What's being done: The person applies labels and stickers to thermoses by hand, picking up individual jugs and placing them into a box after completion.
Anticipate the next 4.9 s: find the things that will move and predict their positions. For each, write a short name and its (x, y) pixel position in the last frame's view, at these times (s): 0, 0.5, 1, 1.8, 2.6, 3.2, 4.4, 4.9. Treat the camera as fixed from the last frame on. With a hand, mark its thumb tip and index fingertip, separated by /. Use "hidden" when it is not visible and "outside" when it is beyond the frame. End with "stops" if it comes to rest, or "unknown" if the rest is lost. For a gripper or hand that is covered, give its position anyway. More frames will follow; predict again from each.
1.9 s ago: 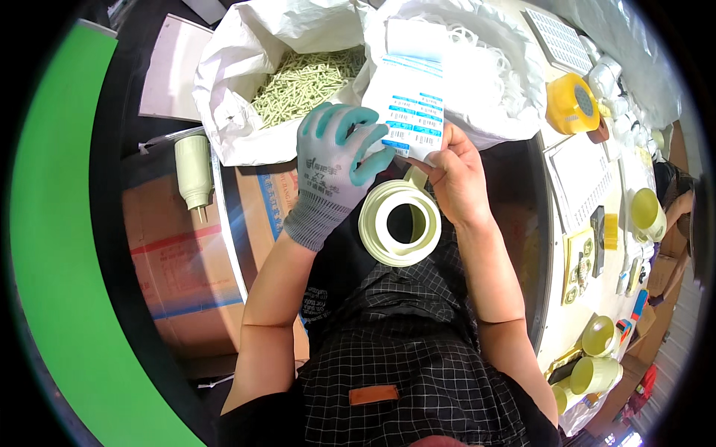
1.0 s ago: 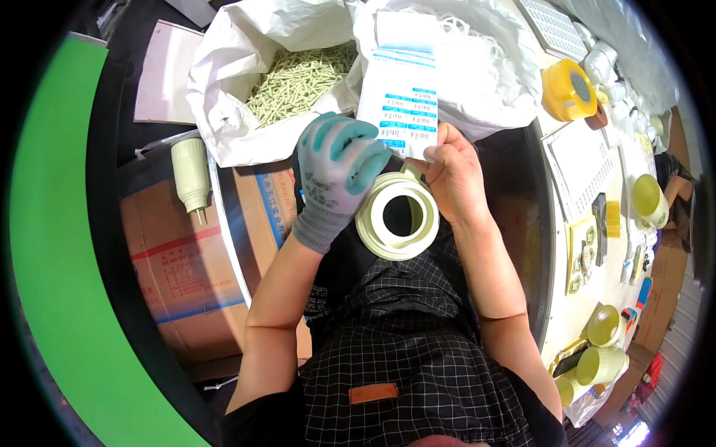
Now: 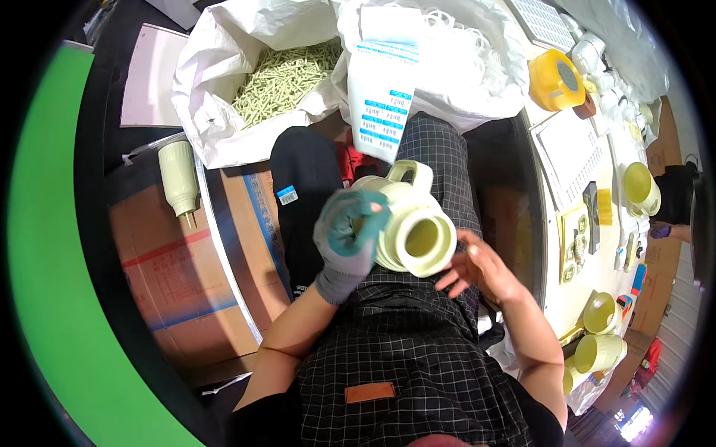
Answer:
pale green thermos jug: (403, 223) (400, 217) (396, 222) (382, 216) (382, 199) (382, 199) (388, 208) (388, 209)
small tape-wrapped blade: (578, 247) (578, 247) (578, 247) (578, 247) (589, 175) (585, 152) (427, 209) (429, 211)
left hand: (386, 216)/(380, 207) (334, 211)/(331, 201) (346, 205)/(333, 200) (378, 256)/(374, 227) (542, 205)/(560, 181) (537, 207)/(554, 182) (394, 256)/(390, 237) (398, 253)/(392, 227)
right hand: (469, 236)/(441, 233) (429, 298)/(457, 220) (422, 293)/(453, 227) (396, 168)/(405, 137) (584, 179)/(590, 178) (583, 153)/(586, 147) (417, 219)/(405, 197) (421, 219)/(409, 199)

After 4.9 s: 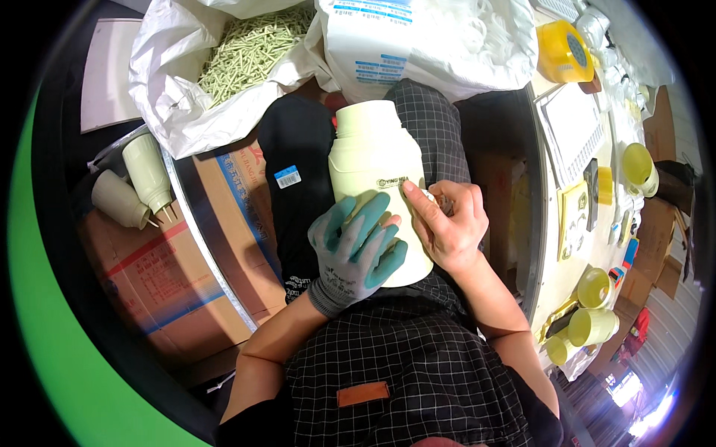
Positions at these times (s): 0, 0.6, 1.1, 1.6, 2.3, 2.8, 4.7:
pale green thermos jug: (378, 190) (383, 194) (346, 197) (387, 192) (387, 192) (387, 192) (628, 225)
small tape-wrapped blade: (427, 196) (446, 189) (551, 224) (575, 239) (583, 254) (479, 196) hidden
green flower-shaped sticker: hidden hidden (583, 257) (563, 247) (568, 245) (399, 239) hidden
left hand: (393, 241)/(385, 216) (365, 195)/(349, 160) (344, 103)/(329, 78) (558, 219)/(566, 206) (534, 255)/(556, 216) (377, 218)/(364, 213) (260, 201)/(237, 183)
right hand: (417, 203)/(405, 185) (432, 194)/(432, 171) (545, 224)/(546, 211) (569, 229)/(570, 235) (565, 241)/(577, 248) (449, 182)/(473, 181) (601, 197)/(612, 200)

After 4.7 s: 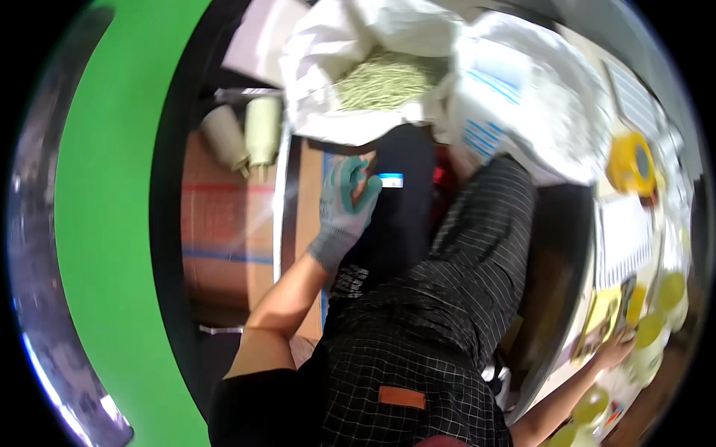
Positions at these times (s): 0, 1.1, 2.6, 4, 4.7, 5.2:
pale green thermos jug: (263, 130) (247, 125) (377, 90) (463, 222) (470, 230) (473, 236)
left hand: (358, 190)/(346, 169) (266, 181)/(248, 172) (399, 134)/(330, 86) (449, 272)/(445, 245) (453, 239)/(461, 216) (457, 231)/(455, 223)
right hand: (631, 309)/(640, 317) (480, 240)/(494, 216) (381, 137)/(381, 78) (450, 273)/(461, 253) (445, 276)/(457, 267) (444, 282)/(460, 273)

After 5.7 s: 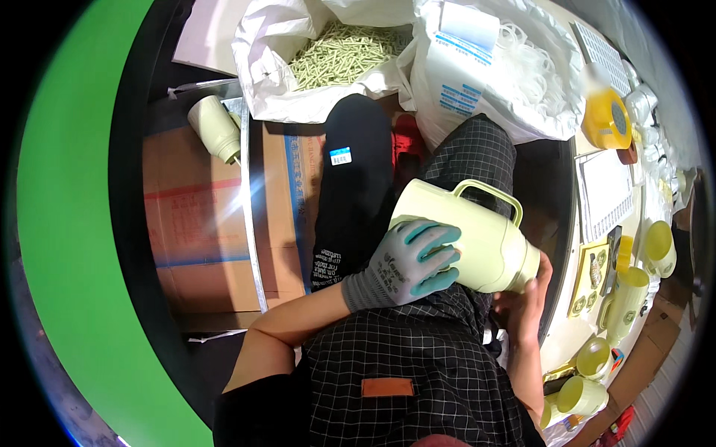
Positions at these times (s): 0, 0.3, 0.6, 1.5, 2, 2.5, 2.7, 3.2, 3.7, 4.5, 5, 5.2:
pale green thermos jug: (464, 237) (454, 217) (443, 222) (429, 212) (427, 213) (409, 197) (430, 205) (420, 205) (426, 194) (426, 194) (432, 191) (425, 207)
blue and white barcode sticker: (340, 155) (340, 155) (351, 154) (379, 184) (384, 182) hidden hidden hidden hidden hidden hidden hidden
small tape-wrapped blade: (595, 272) (595, 272) (595, 272) (595, 272) (595, 272) (595, 272) (595, 272) (610, 240) (621, 210) (637, 201) (541, 209) (486, 210)
small clear logo sticker: hidden hidden hidden hidden hidden hidden hidden hidden hidden hidden (518, 177) (458, 190)
left hand: (446, 274)/(449, 249) (342, 158)/(321, 140) (345, 159)/(335, 155) (364, 191)/(366, 186) (350, 193)/(340, 185) (368, 220)/(364, 211) (390, 236)/(392, 217) (444, 237)/(462, 213) (568, 245)/(590, 224) (563, 246)/(585, 224) (469, 268)/(487, 253) (430, 244)/(434, 222)
right hand: (532, 275)/(532, 249) (516, 277)/(526, 240) (473, 289)/(501, 239) (440, 291)/(485, 235) (441, 291)/(483, 231) (454, 156)/(472, 141) (459, 139)/(470, 137) (585, 263)/(600, 255) (617, 210)/(621, 209) (634, 192)/(635, 186) (520, 203)/(530, 182) (471, 215)/(476, 192)

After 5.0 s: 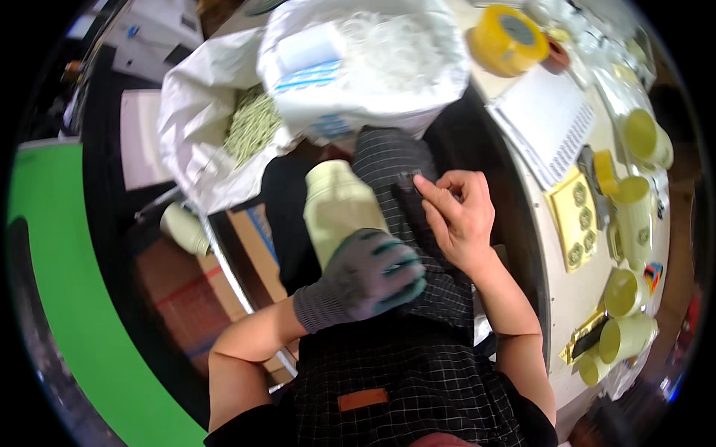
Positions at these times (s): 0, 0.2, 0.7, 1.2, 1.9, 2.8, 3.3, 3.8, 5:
pale green thermos jug: (349, 223) (351, 240) (355, 245) (359, 245) (325, 251) (354, 216) (354, 216) (354, 216) (340, 234)
small tape-wrapped blade: (450, 196) (390, 226) (375, 241) (382, 250) (392, 266) (579, 251) (581, 248) (579, 251) (361, 202)
small clear logo sticker: (407, 177) (354, 221) (343, 237) (356, 234) hidden hidden hidden hidden hidden
green flower-shaped sticker: (576, 253) (576, 253) (576, 253) (576, 253) (576, 253) (576, 253) (576, 253) (575, 253) (323, 242)
left hand: (403, 284)/(410, 266) (354, 278)/(343, 260) (368, 293)/(352, 273) (369, 291)/(352, 259) (284, 190)/(291, 172) (558, 246)/(569, 227) (559, 247)/(570, 228) (556, 252)/(570, 227) (353, 285)/(329, 260)
right hand: (428, 199)/(418, 177) (382, 235)/(366, 218) (369, 249)/(344, 233) (390, 230)/(367, 211) (400, 267)/(396, 251) (579, 247)/(581, 252) (578, 245)/(581, 252) (576, 245)/(582, 255) (335, 223)/(366, 208)

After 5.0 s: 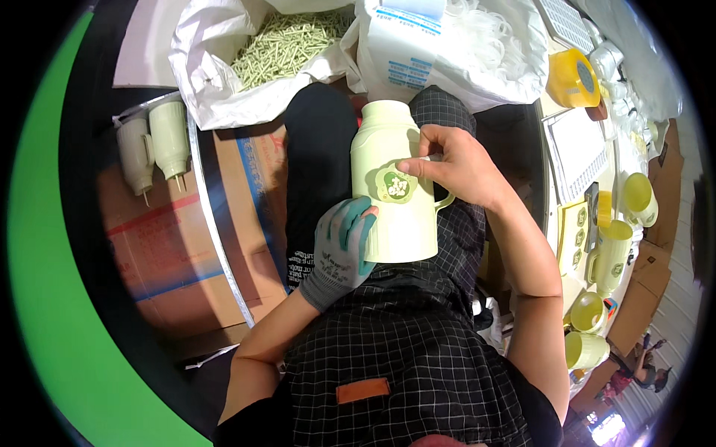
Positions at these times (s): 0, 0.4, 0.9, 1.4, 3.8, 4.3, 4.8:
pale green thermos jug: (394, 182) (392, 183) (398, 186) (515, 194) hidden hidden (659, 255)
pale green thermos jug: (169, 137) (169, 137) (169, 137) (169, 137) (172, 144) (176, 173) (315, 170)
small tape-wrapped blade: (431, 156) (431, 161) hidden hidden hidden hidden (592, 260)
green flower-shaped sticker: (395, 183) (391, 186) (388, 190) (546, 181) hidden hidden hidden
left hand: (377, 242)/(373, 207) (377, 241)/(387, 210) (364, 238)/(367, 204) (427, 246)/(438, 215) (196, 137)/(195, 151) (190, 183)/(175, 183) (251, 205)/(251, 159)
right hand: (398, 169)/(429, 164) (396, 174)/(427, 163) (389, 183)/(422, 148) (513, 243)/(539, 219) unknown

